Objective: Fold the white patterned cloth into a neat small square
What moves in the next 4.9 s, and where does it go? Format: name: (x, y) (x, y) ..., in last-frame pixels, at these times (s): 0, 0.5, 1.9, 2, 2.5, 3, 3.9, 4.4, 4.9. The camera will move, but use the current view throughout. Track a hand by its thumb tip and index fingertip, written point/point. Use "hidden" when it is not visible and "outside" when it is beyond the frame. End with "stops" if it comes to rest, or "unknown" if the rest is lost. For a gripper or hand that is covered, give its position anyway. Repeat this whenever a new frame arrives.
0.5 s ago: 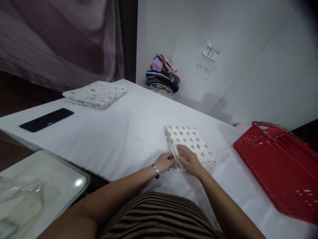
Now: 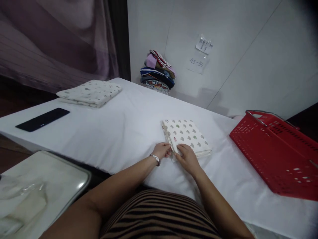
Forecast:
left hand: (171, 145)/(171, 146) (172, 144)/(172, 147) (169, 133)/(170, 136) (168, 132)/(170, 135) (168, 131)/(171, 133) (164, 126)/(167, 127) (164, 127)/(165, 129) stops
right hand: (176, 153)/(175, 147) (181, 149)/(178, 148) (177, 153)/(174, 148) (176, 154)/(174, 148) (169, 141)/(169, 130) (166, 145)/(168, 132) (166, 144)/(167, 132) (170, 141)/(172, 131) (170, 141)/(172, 131)

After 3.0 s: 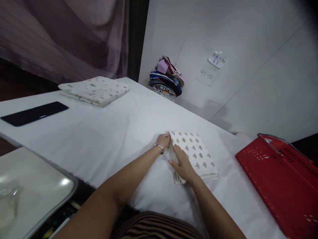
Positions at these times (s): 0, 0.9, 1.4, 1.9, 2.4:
right hand: (171, 161)/(174, 145) (171, 161)/(173, 145) (176, 157)/(178, 145) stops

